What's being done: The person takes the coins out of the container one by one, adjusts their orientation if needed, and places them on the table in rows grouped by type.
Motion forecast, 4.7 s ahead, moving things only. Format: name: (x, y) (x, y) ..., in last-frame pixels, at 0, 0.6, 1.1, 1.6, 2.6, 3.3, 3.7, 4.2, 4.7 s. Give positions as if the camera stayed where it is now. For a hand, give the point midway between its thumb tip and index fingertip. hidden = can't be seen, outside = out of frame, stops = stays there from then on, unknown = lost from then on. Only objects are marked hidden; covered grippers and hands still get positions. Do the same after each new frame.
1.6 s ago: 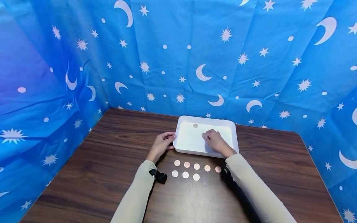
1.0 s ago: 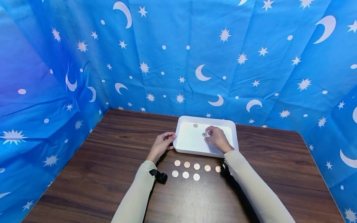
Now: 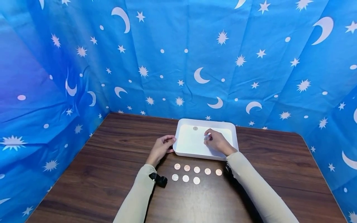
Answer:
silver coin: (206, 138) (209, 139) (211, 146) (212, 153) (208, 181) stops
right hand: (197, 138) (200, 140) (201, 146) (202, 154) (199, 179) (198, 176) (196, 156) (192, 135) (189, 130)

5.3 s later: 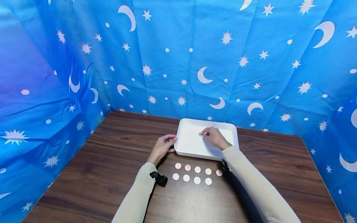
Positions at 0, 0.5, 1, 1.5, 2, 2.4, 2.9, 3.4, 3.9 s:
silver coin: (200, 134) (203, 136) (204, 135) (204, 137) (206, 137) (210, 140) (217, 150) (220, 168) (222, 180)
right hand: (195, 135) (196, 136) (196, 136) (196, 137) (196, 139) (200, 141) (206, 150) (210, 167) (211, 179)

